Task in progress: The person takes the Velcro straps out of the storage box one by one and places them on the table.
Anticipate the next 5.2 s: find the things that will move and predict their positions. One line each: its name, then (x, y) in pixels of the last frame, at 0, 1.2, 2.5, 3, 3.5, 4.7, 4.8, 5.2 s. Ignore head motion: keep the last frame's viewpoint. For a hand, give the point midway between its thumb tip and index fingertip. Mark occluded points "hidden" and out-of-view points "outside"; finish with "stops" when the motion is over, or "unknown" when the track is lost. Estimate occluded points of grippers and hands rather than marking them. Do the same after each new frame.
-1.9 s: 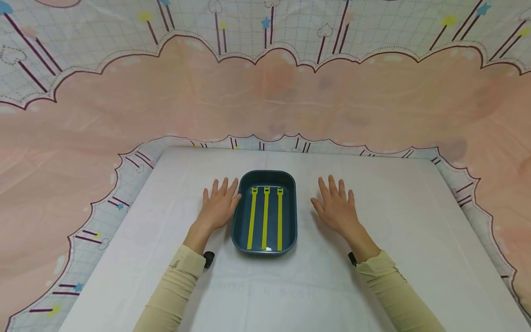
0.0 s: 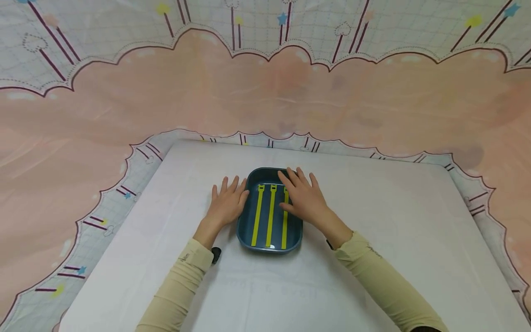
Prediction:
yellow Velcro strap: (258, 215) (254, 217) (250, 212) (250, 213) (253, 213) (287, 192) (292, 191) (310, 188)
right hand: (274, 189) (249, 209) (244, 204) (246, 203) (246, 202) (287, 178) (294, 178) (312, 177)

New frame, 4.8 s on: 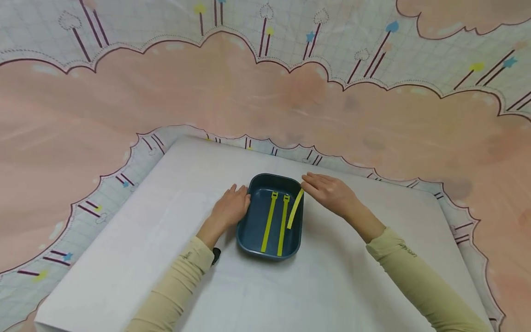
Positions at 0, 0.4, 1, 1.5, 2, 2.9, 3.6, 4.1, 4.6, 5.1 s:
yellow Velcro strap: (298, 198) (317, 196) (336, 196) (345, 202) (332, 220) (322, 223) (317, 224) stops
right hand: (301, 186) (319, 186) (332, 192) (327, 202) (319, 217) (313, 221) (312, 227) (312, 229) (316, 204) (302, 195)

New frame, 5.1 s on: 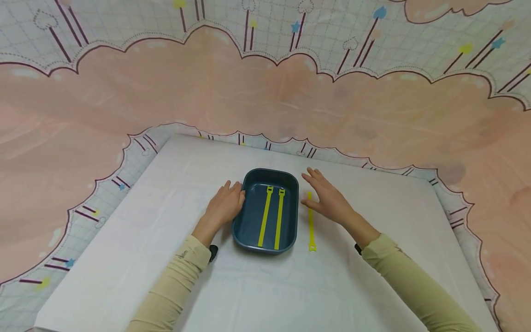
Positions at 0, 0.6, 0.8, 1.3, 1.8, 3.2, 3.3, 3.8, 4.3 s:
yellow Velcro strap: (265, 216) (265, 216) (265, 216) (265, 216) (265, 216) (251, 210) stops
right hand: (296, 189) (274, 192) (268, 195) unknown

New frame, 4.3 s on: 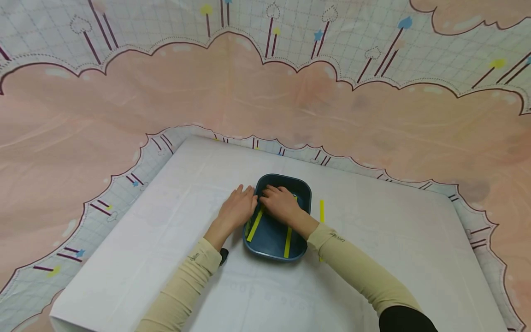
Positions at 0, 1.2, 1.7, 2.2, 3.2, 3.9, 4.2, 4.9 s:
yellow Velcro strap: (261, 213) (263, 216) (274, 211) (298, 182) (342, 204) (347, 221) (345, 223) (338, 226)
right hand: (256, 203) (257, 205) (268, 203) (291, 189) (329, 205) (334, 224) (334, 227) (332, 232)

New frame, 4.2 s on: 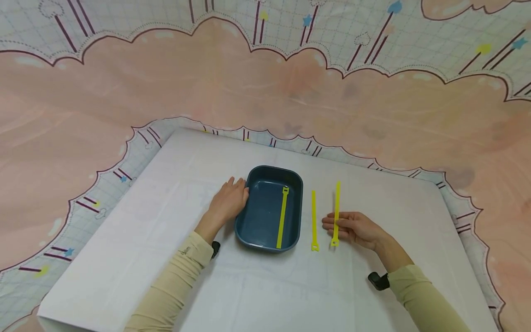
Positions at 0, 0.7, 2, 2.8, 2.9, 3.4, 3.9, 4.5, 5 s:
yellow Velcro strap: (337, 214) (329, 217) (330, 224) (328, 220) stops
yellow Velcro strap: (282, 217) (282, 217) (282, 217) (282, 217) (282, 217) (282, 217) (282, 217) (274, 216) (264, 211)
right hand: (325, 218) (324, 223) (329, 234) (315, 191) (309, 190) (280, 195) (273, 202) (263, 206) (256, 199)

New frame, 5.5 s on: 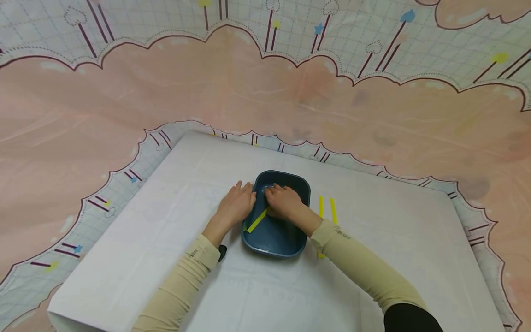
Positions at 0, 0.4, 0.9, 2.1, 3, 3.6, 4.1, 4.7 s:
yellow Velcro strap: (268, 210) (264, 208) (264, 207) (272, 198) (314, 192) (353, 211) (359, 225) (355, 229)
right hand: (261, 200) (259, 198) (258, 201) (269, 201) (300, 188) (339, 207) (346, 223) (346, 227)

